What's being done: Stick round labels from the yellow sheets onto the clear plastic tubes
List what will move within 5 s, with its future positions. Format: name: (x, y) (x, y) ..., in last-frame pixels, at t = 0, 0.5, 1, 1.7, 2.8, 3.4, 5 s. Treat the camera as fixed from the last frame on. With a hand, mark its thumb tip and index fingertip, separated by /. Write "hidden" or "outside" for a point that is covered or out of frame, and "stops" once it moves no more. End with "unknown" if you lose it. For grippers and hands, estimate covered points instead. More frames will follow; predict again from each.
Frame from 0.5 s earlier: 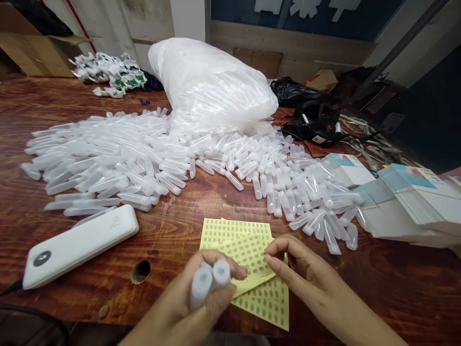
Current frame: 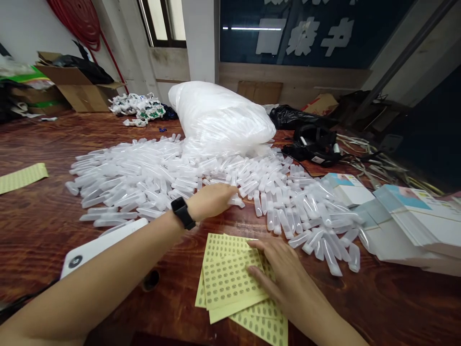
bunch of clear plastic tubes: hidden (228, 198) (214, 274) (217, 274) (217, 271) (214, 285) (215, 300)
yellow sheet of round labels: (235, 284) (239, 285) (243, 292) (244, 299) (243, 291) stops
left hand: (236, 203)/(239, 199) (248, 205)/(243, 212) (232, 261)/(226, 277) (236, 264)/(229, 268) (230, 257)/(230, 268) (230, 266)/(230, 266) (228, 276)/(227, 278)
right hand: (254, 264)/(248, 245) (252, 260)/(248, 259) (238, 264)/(241, 263) (246, 271)/(246, 269) (255, 258)/(256, 266) (249, 281)/(248, 293) (263, 300)/(253, 290)

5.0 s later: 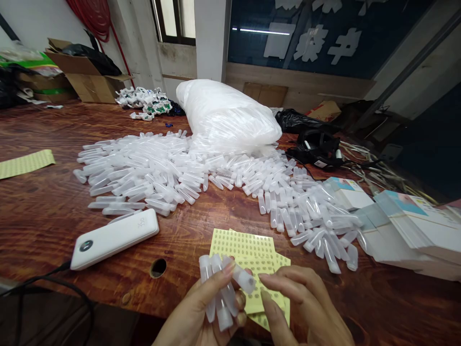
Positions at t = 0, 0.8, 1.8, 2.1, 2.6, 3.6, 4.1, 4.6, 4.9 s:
bunch of clear plastic tubes: (223, 287) (223, 289) (226, 293) (227, 295) (230, 297) (228, 297) (231, 298) (226, 285) (224, 278)
left hand: (235, 267)/(234, 268) (240, 270)/(238, 274) (241, 270)/(244, 282) (243, 277)/(244, 284) (249, 280)/(249, 288) (247, 275)/(247, 282) (273, 300)/(263, 297) unknown
right hand: (273, 286)/(262, 277) (269, 282)/(268, 300) (268, 288)/(265, 292) (264, 300)/(265, 304) (270, 292)/(269, 305) (264, 298)/(263, 306) (254, 303)/(248, 298) unknown

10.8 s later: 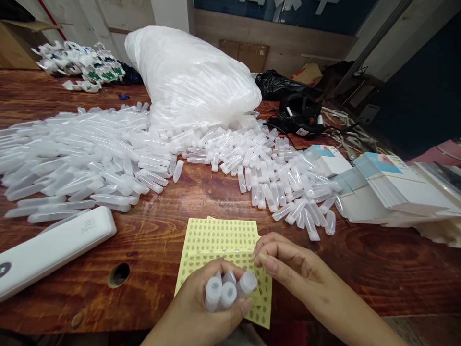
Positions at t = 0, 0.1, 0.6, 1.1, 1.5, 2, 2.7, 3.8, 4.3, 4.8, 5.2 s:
bunch of clear plastic tubes: (228, 289) (228, 290) (228, 294) (228, 295) (228, 297) (228, 299) (207, 278) (215, 289) (212, 293) (213, 297) (212, 292)
left hand: (255, 305)/(241, 289) (255, 304)/(241, 288) (250, 304)/(242, 292) (251, 309)/(241, 295) (253, 313)/(245, 293) (250, 308)/(242, 295) (247, 279)/(240, 272) (248, 288)/(230, 286) (252, 296)/(230, 290) (258, 294)/(234, 291) (255, 289)/(232, 289)
right hand: (258, 253)/(262, 276) (261, 248)/(261, 270) (252, 272)/(254, 296) (255, 281)/(243, 284) (259, 286)/(248, 297) (257, 286)/(244, 287) (261, 306)/(243, 285) (263, 304)/(247, 288) (261, 305)/(244, 292) (263, 311)/(248, 295) (256, 307)/(243, 295)

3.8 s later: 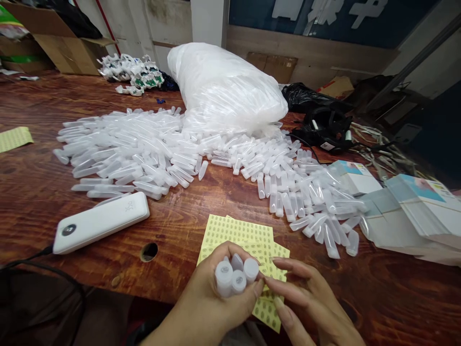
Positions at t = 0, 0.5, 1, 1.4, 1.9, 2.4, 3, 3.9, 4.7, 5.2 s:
bunch of clear plastic tubes: (236, 276) (234, 277) (236, 280) (234, 276) (233, 275) (229, 274) (239, 292) (236, 289) (223, 300) outside
left hand: (267, 280)/(249, 276) (272, 287)/(250, 279) (279, 284)/(254, 280) (275, 280)/(252, 278) (269, 277)/(247, 275) (275, 280)/(247, 274) (276, 308)/(258, 290) (282, 303)/(254, 299) (252, 284)/(248, 281) outside/(268, 318)
right hand: (277, 302)/(264, 282) (275, 302)/(262, 285) (279, 304)/(267, 286) (273, 300)/(262, 285) (273, 300)/(263, 284) (275, 294)/(265, 277) (288, 305)/(269, 295) (283, 323)/(266, 296) (316, 314)/(275, 283) unknown

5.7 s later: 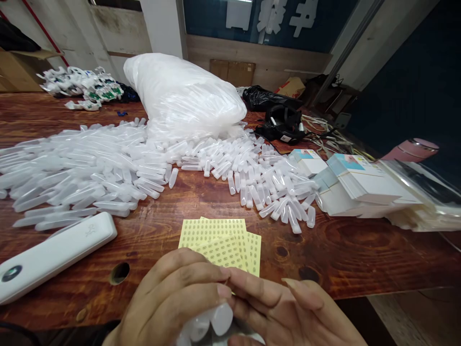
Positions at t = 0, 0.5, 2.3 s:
bunch of clear plastic tubes: (207, 324) (214, 322) (183, 281)
left hand: (212, 325)/(225, 298) (212, 336)/(224, 296) (232, 271)/(213, 269)
right hand: (291, 280)/(232, 274) (290, 281)/(231, 272) (251, 286)/(252, 285)

